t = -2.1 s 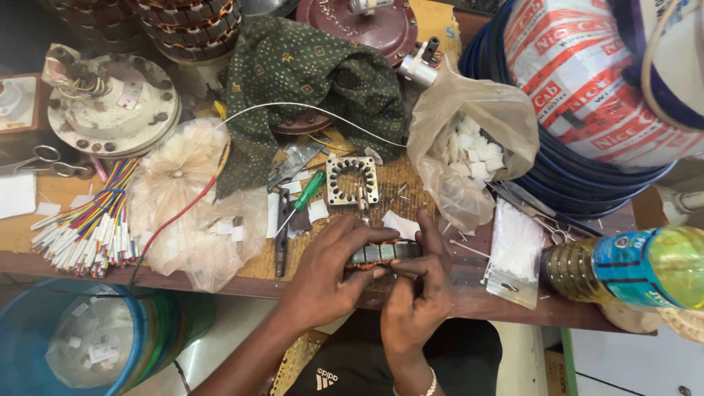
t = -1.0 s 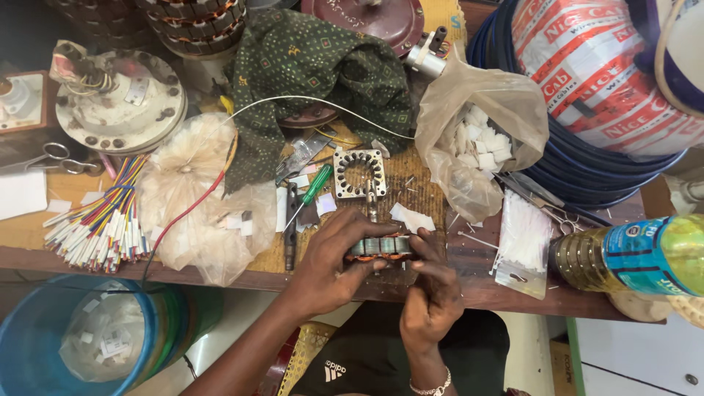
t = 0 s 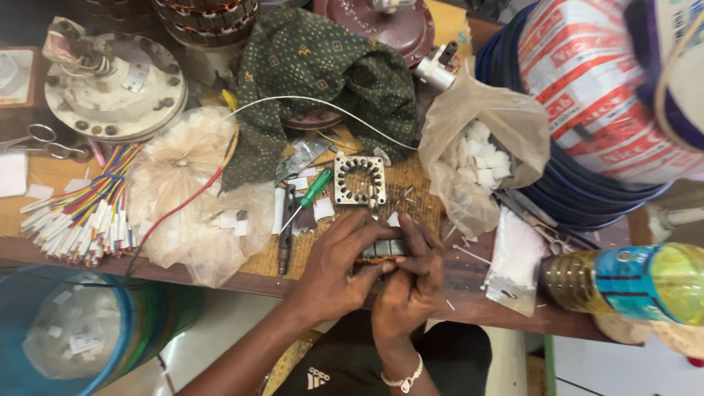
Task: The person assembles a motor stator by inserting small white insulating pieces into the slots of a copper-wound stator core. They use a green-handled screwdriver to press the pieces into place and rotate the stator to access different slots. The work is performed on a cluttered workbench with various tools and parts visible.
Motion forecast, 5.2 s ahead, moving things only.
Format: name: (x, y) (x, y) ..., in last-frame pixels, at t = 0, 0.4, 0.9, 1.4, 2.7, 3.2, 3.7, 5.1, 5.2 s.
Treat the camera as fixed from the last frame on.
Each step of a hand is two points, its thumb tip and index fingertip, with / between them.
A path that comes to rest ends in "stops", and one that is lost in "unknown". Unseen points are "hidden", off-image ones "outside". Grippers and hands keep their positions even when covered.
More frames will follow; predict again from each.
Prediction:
copper-wound stator core: (385, 251) (382, 238) (369, 238) stops
small white insulating piece: hidden hidden hidden (459, 242) hidden (389, 300) (390, 289) (394, 319) (394, 326)
left hand: (385, 262)/(390, 227) (375, 255)/(390, 214) (367, 242)/(365, 190) (347, 234)/(331, 162) (373, 302)/(373, 293) (380, 298)/(383, 296) (381, 295)/(383, 288) (388, 325)/(391, 314) (390, 332)/(389, 323)
right hand: (402, 255)/(402, 261) (514, 282)/(498, 267) (417, 251)/(430, 228) (461, 252)/(456, 252) (389, 297)/(395, 286) (394, 307)/(401, 302) (395, 294)/(394, 281) (400, 320)/(410, 318) (398, 332)/(407, 324)

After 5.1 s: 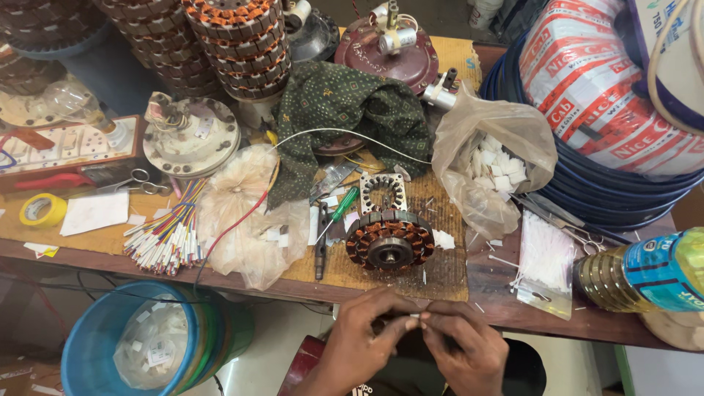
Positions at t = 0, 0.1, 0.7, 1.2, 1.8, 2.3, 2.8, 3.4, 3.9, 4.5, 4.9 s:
copper-wound stator core: (389, 242) (389, 242) (389, 242) (389, 242) (389, 242) (389, 242) (389, 242) (410, 244) (410, 247) stops
small white insulating piece: (415, 316) (415, 322) (409, 321) (405, 304) (401, 315) (419, 346) (430, 301) (445, 244) (434, 254) stops
left hand: (409, 321)/(411, 311) (411, 327)/(410, 320) (408, 320)/(404, 318) (394, 312)/(391, 307) (397, 333)/(391, 312) (409, 353)/(407, 333) (418, 344)/(416, 330) (413, 260)/(405, 198) (417, 266)/(413, 201) (418, 264)/(420, 226) (418, 265)/(423, 228)
right hand: (422, 318)/(430, 314) (419, 329)/(426, 319) (421, 326)/(426, 320) (414, 306)/(417, 296) (408, 319)/(414, 310) (422, 338)/(425, 331) (430, 336)/(428, 327) (451, 242)/(456, 236) (442, 250)/(447, 249) (442, 254)/(443, 244) (443, 258)/(444, 246)

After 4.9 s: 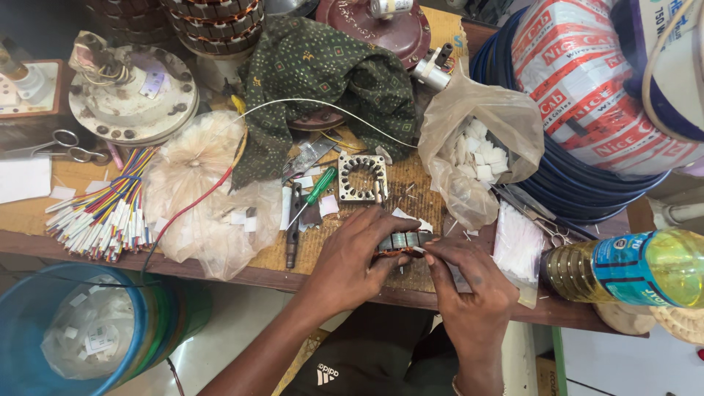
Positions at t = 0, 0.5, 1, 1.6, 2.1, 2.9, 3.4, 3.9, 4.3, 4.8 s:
copper-wound stator core: (398, 243) (399, 243) (396, 244) (399, 245) (403, 245) (418, 247) (418, 248) (416, 253) (409, 242) (406, 242)
small white insulating piece: (419, 250) (419, 251) (410, 255) (412, 257) (413, 256) (430, 256) (438, 262) (432, 263) (425, 254) (415, 253)
left hand: (403, 260)/(412, 223) (404, 261)/(410, 223) (400, 265)/(410, 210) (399, 260)/(398, 225) (402, 264)/(403, 233) (407, 261)/(408, 233) (413, 264)/(417, 236) (415, 267)/(424, 229) (407, 259)/(417, 223) (395, 258)/(412, 222)
right hand: (430, 255)/(433, 244) (425, 256)/(434, 250) (422, 262)/(424, 256) (422, 261)/(425, 255) (428, 266)/(427, 257) (447, 261)/(444, 256) (444, 260)/(453, 259) (438, 263)/(447, 255) (432, 256)/(439, 254) (424, 255)/(428, 255)

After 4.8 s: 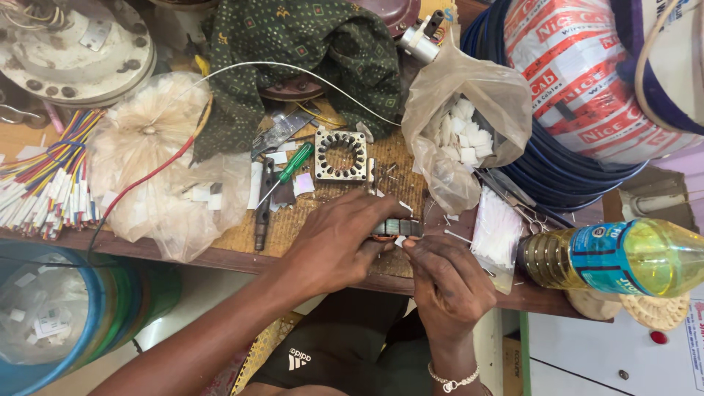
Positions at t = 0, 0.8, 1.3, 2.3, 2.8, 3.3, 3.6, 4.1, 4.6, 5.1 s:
copper-wound stator core: (391, 229) (382, 236) (393, 236) (406, 235) (407, 220) (394, 228) (382, 247) (376, 253) stops
small white insulating piece: (400, 241) (399, 250) (404, 249) (407, 244) (410, 233) (398, 240) (390, 260) (383, 269) (382, 274) hidden
left hand: (378, 245)/(398, 207) (383, 256)/(390, 216) (387, 256)/(394, 219) (403, 259)/(399, 209) (394, 238)/(393, 206) (387, 247)/(391, 220) (388, 275)/(392, 218) (387, 275)/(374, 228) (390, 275)/(372, 236) (389, 277)/(373, 244)
right hand: (409, 244)/(414, 244) (409, 251)/(415, 251) (411, 253)/(419, 251) (416, 247)/(413, 245) (423, 241)/(421, 237) (408, 242)/(413, 235) (391, 259)/(406, 222) (384, 270)/(398, 231) (383, 272)/(395, 236) (389, 276)/(396, 245)

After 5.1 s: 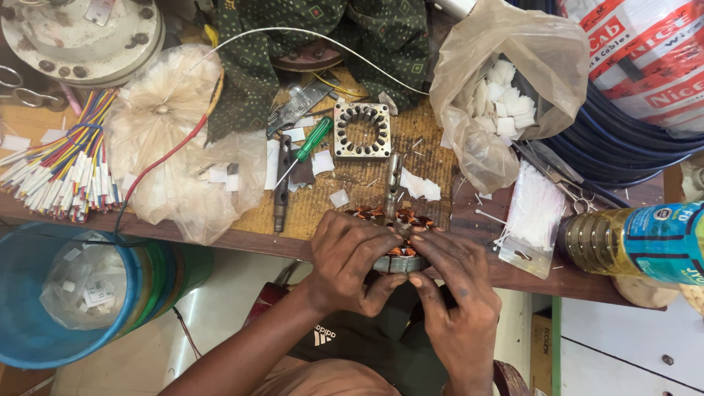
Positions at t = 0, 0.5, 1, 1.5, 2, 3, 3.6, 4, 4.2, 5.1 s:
copper-wound stator core: (395, 251) (392, 253) (397, 256) (382, 215) (403, 222) (400, 236) (408, 220) (404, 221) (401, 219) (387, 217)
green-handled screwdriver: (307, 146) (307, 146) (307, 146) (307, 146) (307, 146) (530, 180) (499, 262) (516, 253) (509, 253) (462, 227)
left hand: (410, 275)/(394, 238) (401, 280)/(397, 236) (413, 278)/(395, 246) (363, 236)/(367, 192) (392, 243)/(386, 207) (398, 250)/(387, 213) (400, 234)/(409, 198) (405, 247)/(403, 195) (400, 239)/(402, 195) (405, 237)/(402, 192)
right hand: (411, 272)/(419, 240) (405, 272)/(421, 235) (410, 275)/(425, 236) (479, 241)/(479, 223) (435, 173)/(426, 142) (588, 201)/(576, 175) (510, 268)/(499, 239) (515, 264)/(509, 231) (496, 260)/(499, 227) (420, 228)/(436, 207)

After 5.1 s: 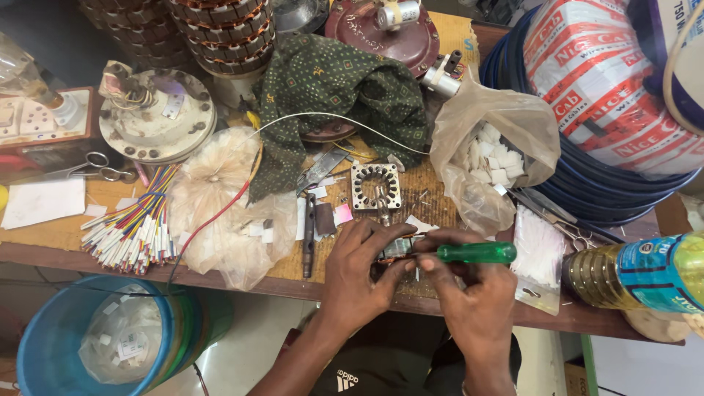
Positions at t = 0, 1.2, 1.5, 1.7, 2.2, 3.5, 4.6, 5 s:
copper-wound stator core: (396, 249) (396, 256) (398, 260) (399, 262) (401, 263) (406, 272) (407, 278) (412, 252)
green-handled screwdriver: (460, 253) (468, 261) (464, 264) (464, 268) (450, 276) (489, 284) (449, 273) (483, 239)
left hand: (413, 265)/(406, 227) (407, 271)/(401, 238) (409, 276)/(408, 241) (410, 277)/(406, 242) (412, 280)/(409, 239) (414, 297)/(418, 250) (415, 301)/(418, 267) (423, 266)/(409, 222)
right hand: (424, 256)/(435, 237) (435, 266)/(434, 252) (430, 270)/(428, 255) (431, 276)/(429, 262) (426, 277)/(426, 264) (451, 283)/(463, 264) (432, 282)/(433, 260) (467, 259)/(468, 245)

